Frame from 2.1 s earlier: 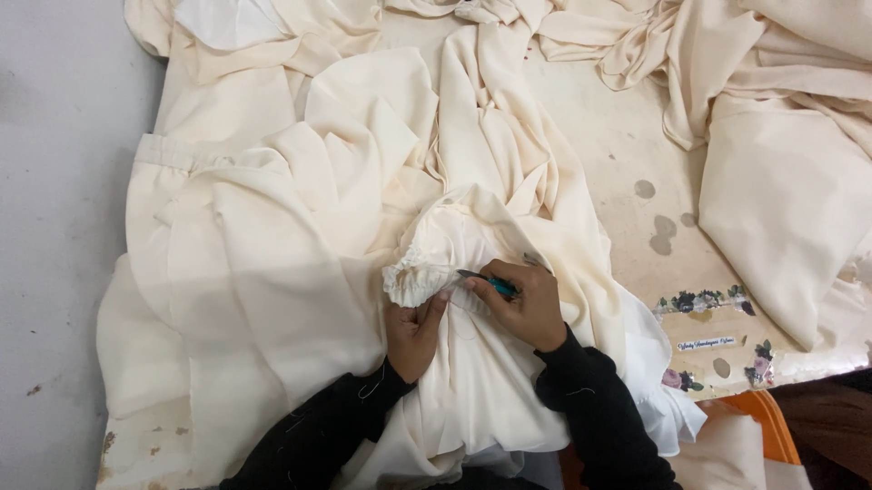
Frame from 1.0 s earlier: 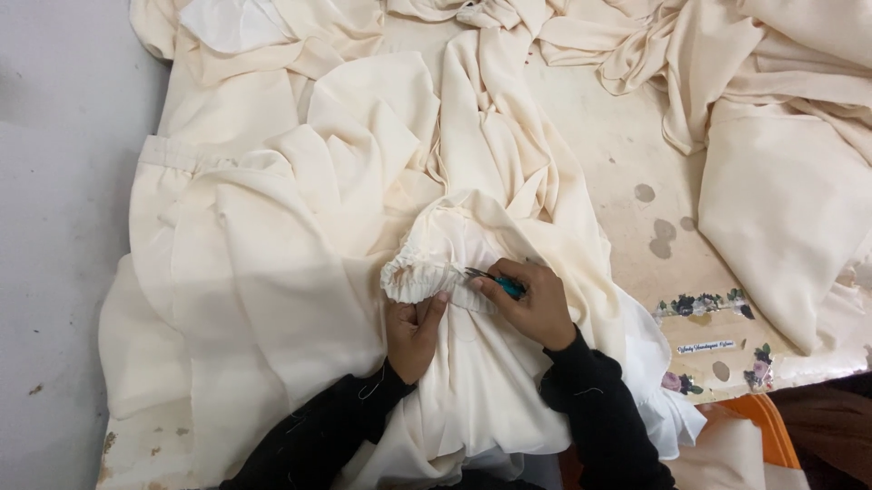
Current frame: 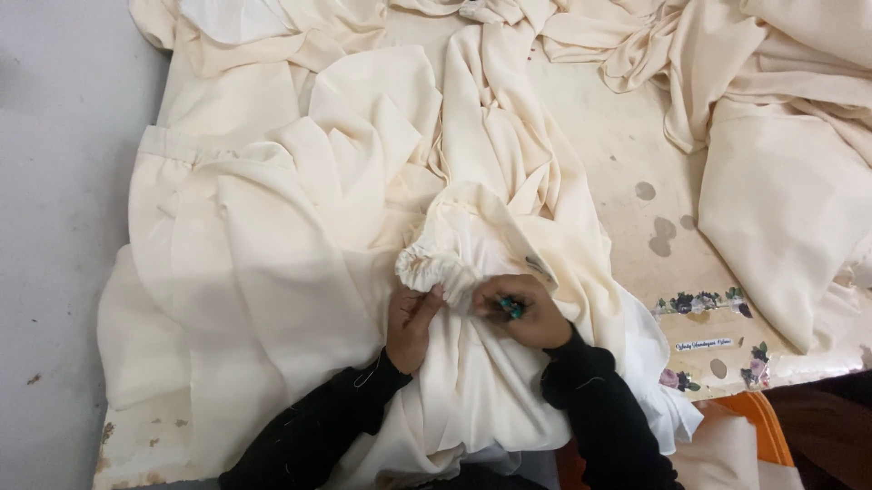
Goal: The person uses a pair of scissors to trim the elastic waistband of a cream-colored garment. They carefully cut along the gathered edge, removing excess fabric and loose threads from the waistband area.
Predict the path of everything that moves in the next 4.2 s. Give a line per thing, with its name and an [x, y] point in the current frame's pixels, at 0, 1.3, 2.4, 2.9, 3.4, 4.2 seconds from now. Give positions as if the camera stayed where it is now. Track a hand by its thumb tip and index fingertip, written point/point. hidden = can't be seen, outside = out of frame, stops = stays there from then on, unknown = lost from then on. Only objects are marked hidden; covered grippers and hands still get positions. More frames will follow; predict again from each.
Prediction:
teal-handled thread snips: [508, 306] [486, 283] [465, 319] [460, 353] [484, 337] [458, 352]
cream garment with gathered elastic waistband and white lining: [480, 253] [477, 251] [479, 257] [485, 261] [474, 266] [477, 278]
left hand: [440, 276]/[451, 296] [424, 272]/[421, 289] [423, 283]/[434, 295] [424, 296]/[425, 336] [419, 274]/[435, 259] [447, 289]/[442, 258]
right hand: [473, 313]/[471, 304] [476, 285]/[481, 274] [462, 314]/[458, 296] [465, 335]/[440, 319] [502, 323]/[488, 313] [464, 336]/[452, 330]

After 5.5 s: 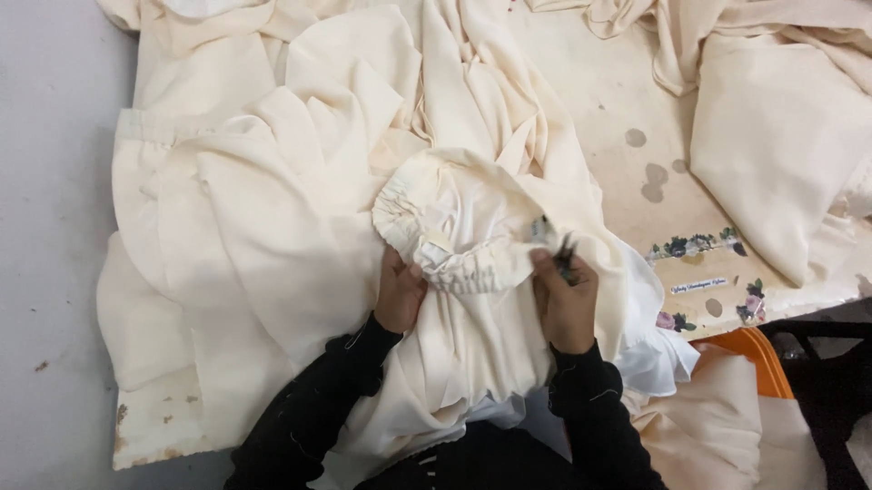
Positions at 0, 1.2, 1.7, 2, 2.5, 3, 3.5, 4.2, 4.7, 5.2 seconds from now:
teal-handled thread snips: [565, 259] [543, 320] [488, 291] [489, 293] [479, 297] [501, 291] [496, 282] [493, 294] [539, 320] [516, 297]
left hand: [420, 249]/[431, 221] [459, 270]/[419, 212] [456, 272]/[412, 214] [458, 274]/[421, 215] [455, 273]/[421, 223] [451, 271]/[418, 219] [454, 278]/[422, 224] [453, 275]/[425, 225] [448, 267]/[422, 219] [444, 268]/[412, 223]
right hand: [528, 241]/[536, 261] [518, 324]/[542, 304] [487, 291]/[500, 288] [484, 291]/[495, 287] [481, 300]/[485, 292] [495, 291]/[506, 284] [487, 283]/[498, 271] [487, 278]/[491, 270] [503, 301]/[511, 305] [495, 299]/[512, 282]

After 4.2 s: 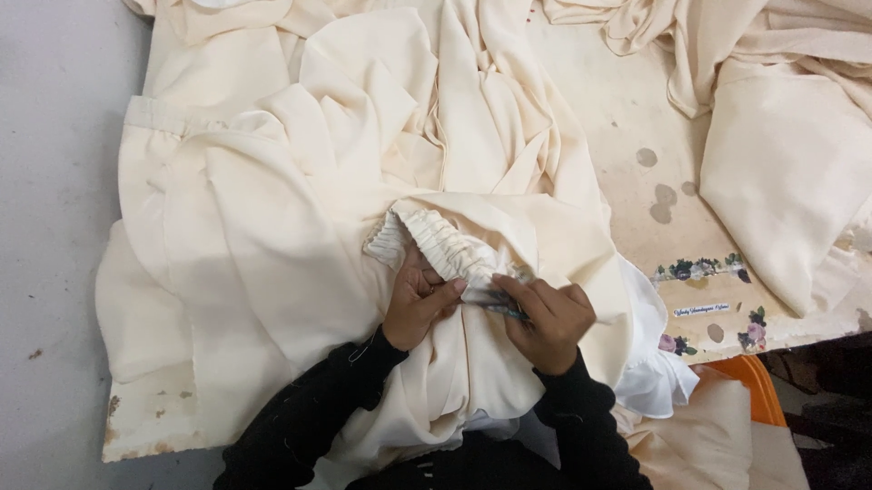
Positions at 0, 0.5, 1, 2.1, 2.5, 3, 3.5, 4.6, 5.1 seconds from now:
teal-handled thread snips: [501, 305] [548, 335] [525, 311] [489, 270] [491, 278] [488, 285] [511, 278] [485, 283] [478, 302]
left hand: [461, 283]/[435, 230] [457, 275]/[433, 224] [452, 275]/[422, 227] [434, 268]/[444, 272] [443, 264]/[453, 267] [445, 259]/[453, 267] [452, 264]/[451, 269] [448, 265]/[443, 264] [450, 267]/[442, 261]
right hand: [496, 289]/[501, 281] [512, 314]/[520, 318] [504, 311]/[522, 295] [467, 268]/[479, 232] [476, 282]/[480, 264] [479, 289]/[479, 272] [485, 290]/[492, 262] [484, 284]/[484, 275] [474, 280]/[466, 274]

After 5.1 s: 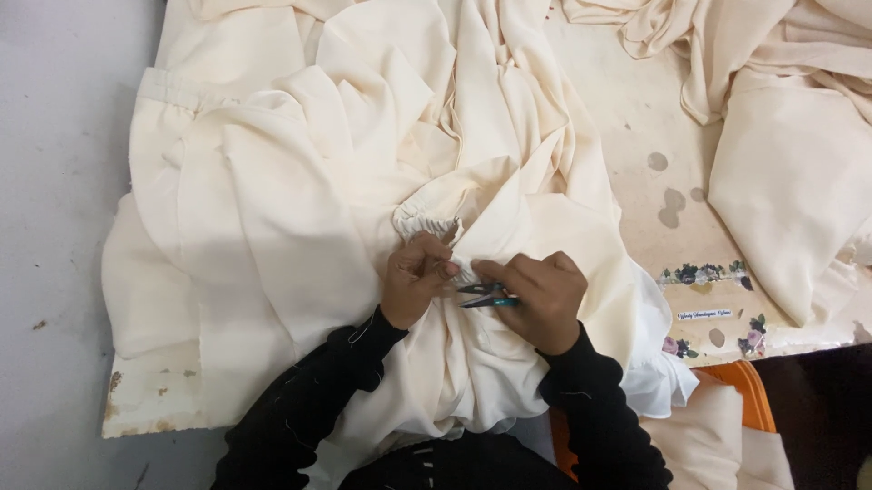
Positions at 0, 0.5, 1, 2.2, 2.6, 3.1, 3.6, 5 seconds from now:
teal-handled thread snips: [489, 295] [515, 289] [522, 302] [501, 267] [492, 258] [572, 264] [614, 254] [506, 287]
cream garment with gathered elastic waistband and white lining: [488, 242] [488, 242] [487, 242] [493, 234] [492, 233] [502, 251] [510, 265] [483, 250]
left hand: [461, 259]/[453, 253] [461, 258]/[456, 256] [460, 260]/[454, 258] [455, 252]/[461, 251] [447, 247]/[461, 247] [430, 269]/[436, 269] [500, 337]/[520, 340] [431, 242]/[422, 208]
right hand: [486, 274]/[478, 266] [489, 283]/[499, 272] [494, 282]/[490, 278] [499, 271]/[499, 250] [496, 257]/[495, 247] [549, 253]/[541, 250] [577, 248]/[570, 240] [497, 264]/[483, 257]

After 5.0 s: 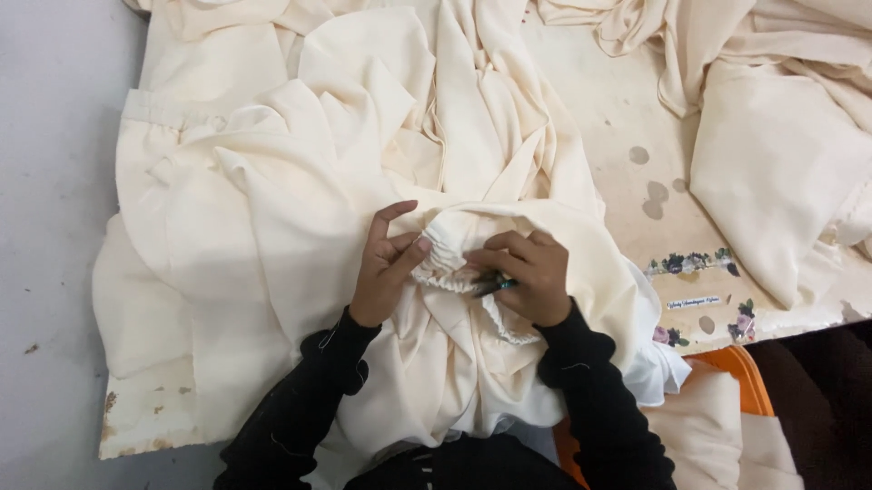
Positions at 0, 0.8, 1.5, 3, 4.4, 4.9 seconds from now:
teal-handled thread snips: [493, 283] [501, 307] [495, 293] [538, 295] [498, 319] [523, 321]
cream garment with gathered elastic waistband and white lining: [470, 248] [466, 260] [462, 263] [480, 266] stops
left hand: [419, 243]/[409, 211] [412, 252]/[399, 188] [432, 245]/[376, 204] [454, 271]/[465, 245] [473, 310]/[476, 259] [467, 300]/[472, 257]
right hand: [484, 260]/[470, 254] [463, 312]/[472, 291] [468, 292]/[471, 265] [507, 284]/[505, 271] [484, 299]/[485, 288] [485, 316]/[494, 297]

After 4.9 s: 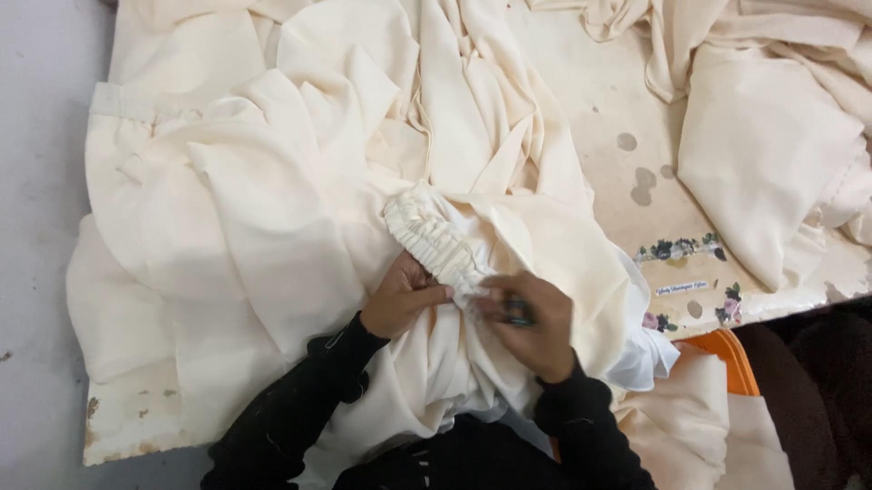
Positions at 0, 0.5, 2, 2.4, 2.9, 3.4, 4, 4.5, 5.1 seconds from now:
teal-handled thread snips: [514, 310] [612, 288] [541, 379] [521, 331] [501, 336] [499, 315] [440, 377] [512, 363] [476, 343]
cream garment with gathered elastic waistband and white lining: [469, 253] [477, 269] [478, 294] [471, 290] [471, 291] [461, 291] [448, 293] [477, 300] [490, 289]
left hand: [457, 291]/[461, 247] [444, 272]/[450, 236] [466, 338]/[455, 318] [471, 347]/[457, 307] [471, 354]/[446, 302] [455, 348]/[451, 322] [337, 367]/[332, 354] [413, 326]/[410, 318] [449, 340]/[437, 342]
right hand: [476, 307]/[484, 288] [581, 257]/[590, 264] [484, 357]/[490, 330] [492, 320]/[485, 327] [484, 347]/[493, 325] [466, 359]/[465, 287] [416, 390]/[424, 356] [485, 363]/[498, 355] [478, 340]/[488, 330]

